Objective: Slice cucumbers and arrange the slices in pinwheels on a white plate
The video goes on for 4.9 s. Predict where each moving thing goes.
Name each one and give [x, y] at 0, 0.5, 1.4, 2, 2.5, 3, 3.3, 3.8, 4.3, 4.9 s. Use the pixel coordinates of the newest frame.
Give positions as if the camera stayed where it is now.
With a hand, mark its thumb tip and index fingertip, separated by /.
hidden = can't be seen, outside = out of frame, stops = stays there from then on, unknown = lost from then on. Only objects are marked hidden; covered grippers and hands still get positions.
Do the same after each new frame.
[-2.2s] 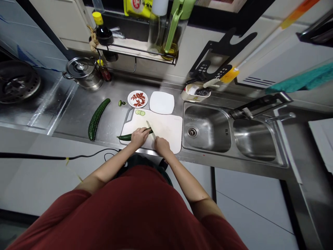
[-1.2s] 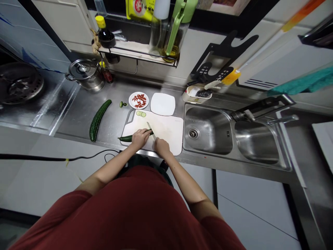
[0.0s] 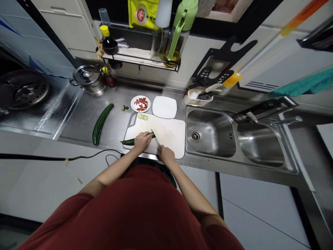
kitchen cleaver with black handle: [159, 144] [156, 137] [156, 137] [158, 141] [163, 144] [164, 141] [166, 138] [167, 141] [171, 142] [171, 142]
thin cucumber slice: hidden hidden hidden hidden hidden [158, 132] [157, 130] [155, 131] [148, 122] [148, 119]
left hand: [151, 138]/[153, 134] [151, 137]/[153, 134] [151, 136]/[153, 133] [150, 132]/[151, 130] [149, 131]/[150, 129] [148, 130]/[149, 130] [142, 124]/[143, 122] [155, 132]/[156, 128] [146, 123]/[146, 121] [145, 119]/[146, 117]
right hand: [162, 151]/[161, 150] [158, 141]/[157, 141] [159, 142]/[158, 142] [161, 144]/[160, 144] [165, 148]/[165, 149] [166, 144]/[166, 140] [165, 144]/[168, 137] [166, 145]/[168, 136] [171, 147]/[173, 140] [172, 147]/[174, 141]

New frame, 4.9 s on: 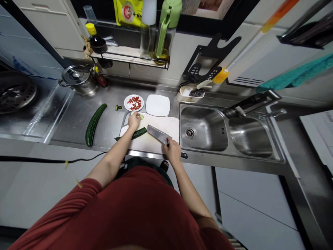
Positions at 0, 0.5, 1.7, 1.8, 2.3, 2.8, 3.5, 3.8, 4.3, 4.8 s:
kitchen cleaver with black handle: [165, 139] [164, 139] [164, 139] [163, 138] [162, 137] [156, 140] [155, 138] [153, 138] [152, 137] [154, 140]
left hand: [139, 118]/[139, 115] [139, 117]/[140, 115] [139, 126]/[139, 125] [139, 127]/[140, 126] [143, 133]/[143, 130] [145, 137]/[146, 132] [145, 135]/[146, 130] stops
right hand: [166, 144]/[168, 138] [165, 144]/[167, 138] [164, 143]/[166, 138] [164, 143]/[166, 138] [163, 142]/[164, 138] [159, 143]/[159, 142] [157, 142]/[158, 142] [155, 142]/[156, 142] [155, 142]/[155, 142] [156, 145]/[156, 145]

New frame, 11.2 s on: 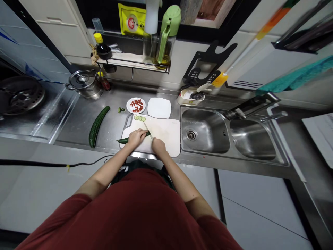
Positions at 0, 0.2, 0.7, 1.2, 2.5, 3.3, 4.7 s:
kitchen cleaver with black handle: [151, 137] [151, 136] [155, 141] [156, 143] [161, 139] [166, 142] [167, 141]
thin cucumber slice: hidden hidden hidden hidden [155, 130] [156, 129] [145, 119]
left hand: [146, 134]/[148, 131] [146, 134]/[148, 131] [146, 134]/[148, 131] [144, 137]/[147, 131] [146, 129]/[145, 123] [155, 129]/[155, 129] [142, 121]/[142, 121]
right hand: [155, 142]/[154, 142] [155, 140]/[153, 140] [157, 146]/[157, 146] [158, 147]/[158, 148] [161, 145]/[164, 138] [166, 148]/[168, 142] [167, 147]/[170, 142]

